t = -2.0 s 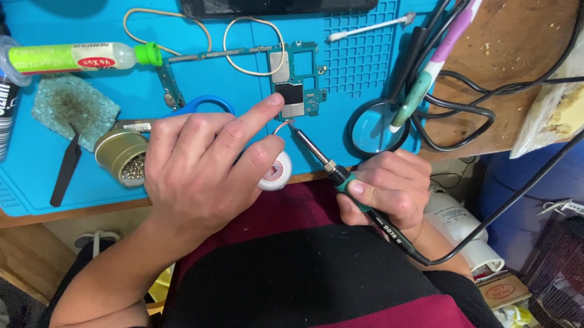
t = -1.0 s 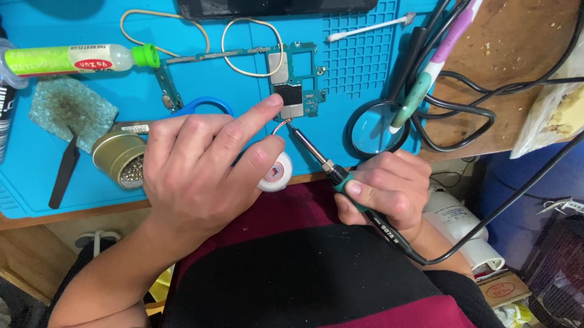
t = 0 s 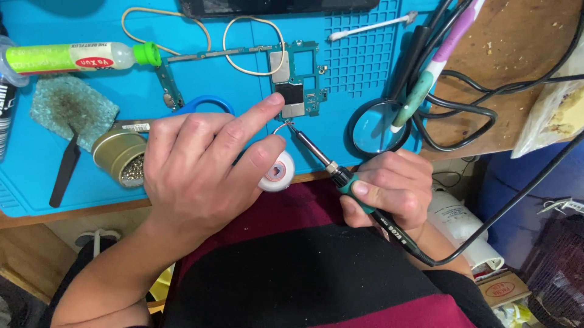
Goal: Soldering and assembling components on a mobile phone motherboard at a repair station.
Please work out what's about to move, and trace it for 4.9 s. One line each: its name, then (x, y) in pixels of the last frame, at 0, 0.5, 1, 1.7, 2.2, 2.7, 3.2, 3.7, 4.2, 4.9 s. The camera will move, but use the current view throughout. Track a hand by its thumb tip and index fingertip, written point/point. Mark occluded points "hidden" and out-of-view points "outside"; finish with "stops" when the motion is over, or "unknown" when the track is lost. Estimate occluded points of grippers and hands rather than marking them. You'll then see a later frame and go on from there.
left hand: (255, 128)/(271, 142) (252, 136)/(273, 137) (258, 133)/(270, 145) (260, 127)/(276, 138) (272, 130)/(282, 135) (264, 138)/(269, 146) (257, 134)/(267, 148) stops

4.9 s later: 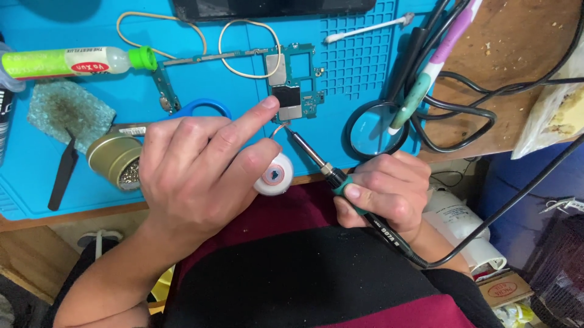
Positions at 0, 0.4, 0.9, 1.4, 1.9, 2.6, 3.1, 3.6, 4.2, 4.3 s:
soldering iron with green and black handle: (339, 182) (339, 181) (355, 189) (374, 207) (376, 224) outside (568, 280) (445, 222) (366, 195) (366, 192)
white desoldering wick spool: (273, 175) (272, 175) (273, 178) (262, 193) (245, 179) stops
flux syringe with green label: (65, 63) (65, 63) (65, 63) (65, 63) (103, 66) (256, 227) (359, 185) (333, 176) (301, 171) (306, 166)
green syringe cap: (142, 58) (142, 58) (142, 58) (142, 58) (139, 64) (172, 198) (295, 138) (279, 153) (259, 153) (264, 150)
round tin of brass wool: (118, 161) (118, 161) (118, 161) (118, 161) (118, 161) (118, 161) (118, 161) (96, 156) (122, 179) (124, 179)
left hand: (250, 133)/(265, 149) (246, 134)/(264, 151) (256, 137)/(267, 154) (247, 165)/(259, 169) (49, 94)/(22, 85) outside/(181, 294) (130, 226)/(40, 201) (96, 160)/(70, 171) (139, 208)/(105, 199) (156, 216)/(115, 194)
right hand: (338, 197)/(356, 191) (337, 195)/(355, 191) (352, 204)/(376, 199) (379, 243)/(385, 228) (364, 264)/(365, 244) outside (385, 235)/(501, 321) (350, 208)/(386, 248) (319, 198)/(328, 215) (319, 198)/(329, 215)

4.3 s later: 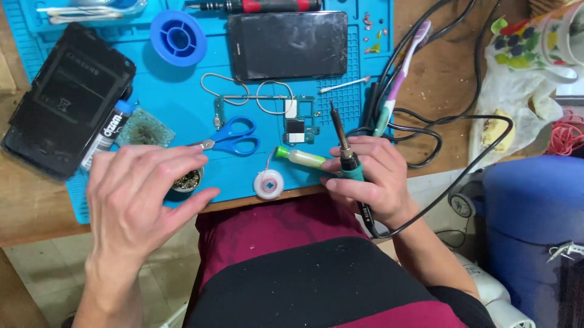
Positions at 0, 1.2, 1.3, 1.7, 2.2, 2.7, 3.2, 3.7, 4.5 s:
soldering iron with green and black handle: (351, 166) (257, 196) (253, 198) (235, 197) (223, 200) (224, 201) (221, 198) (222, 204) (328, 187)
round tin of brass wool: (185, 178) (211, 186) (210, 185) (211, 189) (207, 187) (201, 186) (201, 189) (201, 191) (160, 185)
left hand: (218, 180)/(200, 161) (213, 200)/(202, 170) (212, 201)/(203, 171) (212, 204)/(202, 174) (206, 204)/(197, 173) (204, 202)/(183, 176) (200, 206)/(183, 180) (202, 206)/(185, 181) (169, 190)/(125, 167)
right hand: (321, 180)/(328, 179) (260, 214)/(264, 193) (254, 214)/(255, 196) (234, 213)/(238, 193) (220, 215)/(227, 198) (227, 214)/(230, 200) (214, 215)/(235, 191) (216, 223)/(231, 197) (340, 200)/(343, 175)

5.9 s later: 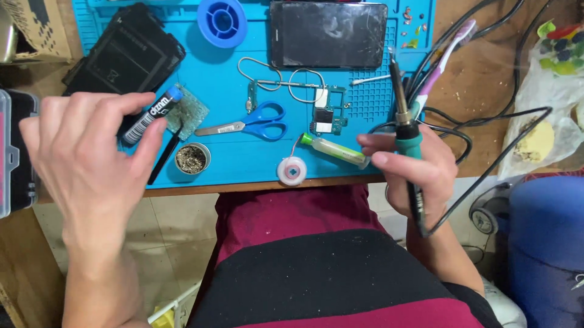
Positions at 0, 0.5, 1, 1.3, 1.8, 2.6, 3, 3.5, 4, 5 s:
soldering iron with green and black handle: (408, 141) (374, 136) (384, 149) (343, 159) (360, 148) (482, 125) (495, 129) (470, 115) (467, 96) (515, 101)
flux syringe with green label: (339, 151) (334, 150) (329, 177) (298, 176) (305, 162) (382, 146) (392, 147) (373, 142) (372, 130) (431, 154)
green syringe cap: (306, 139) (307, 140) (287, 175) (256, 190) (222, 185) (218, 103) (224, 60) stops
blue-handled scissors: (245, 125) (245, 125) (245, 125) (245, 125) (245, 125) (245, 125) (245, 125) (245, 125) (261, 131) (278, 158)
left hand: (163, 115)/(147, 104) (292, 153)/(279, 154) (298, 174)/(297, 158) (256, 195)/(253, 173) (222, 207)/(210, 175) (216, 107)/(215, 101) (202, 110)/(195, 95) (235, 128)/(259, 107) (263, 142)/(273, 126) (279, 167)/(260, 151)
right hand: (388, 158)/(374, 160) (339, 155)/(348, 149) (337, 189)/(359, 176) (302, 185)/(317, 184) (310, 174)/(329, 182) (395, 156)/(444, 159) (401, 160)/(454, 164) (380, 160)/(440, 158) (375, 165)/(437, 143) (400, 166)/(480, 143)

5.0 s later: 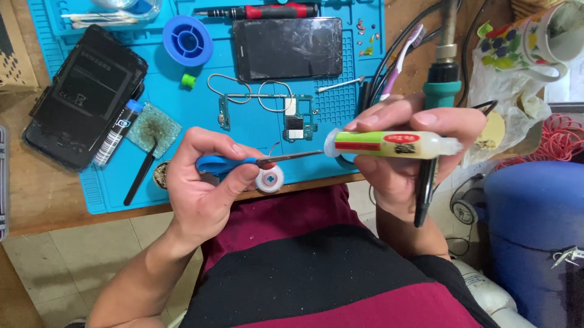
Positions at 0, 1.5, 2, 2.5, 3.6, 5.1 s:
soldering iron with green and black handle: (442, 87) (355, 103) (354, 103) (408, 82) (411, 89) (353, 103)
flux syringe with green label: (391, 144) (333, 162) (330, 165) (377, 149) (352, 130) (306, 133)
blue-handled scissors: (255, 163) (268, 187) (266, 189) (264, 182) (234, 129) (216, 125)
left hand: (253, 168)/(234, 155) (282, 200)/(288, 185) (280, 201)/(285, 188) (270, 192)/(270, 176) (232, 130)/(244, 129) (249, 132)/(265, 124)
right hand: (359, 155)/(420, 126) (324, 184)/(338, 136) (321, 189)/(336, 137) (357, 175)/(383, 122) (351, 143)/(385, 119) (319, 143)/(341, 129)

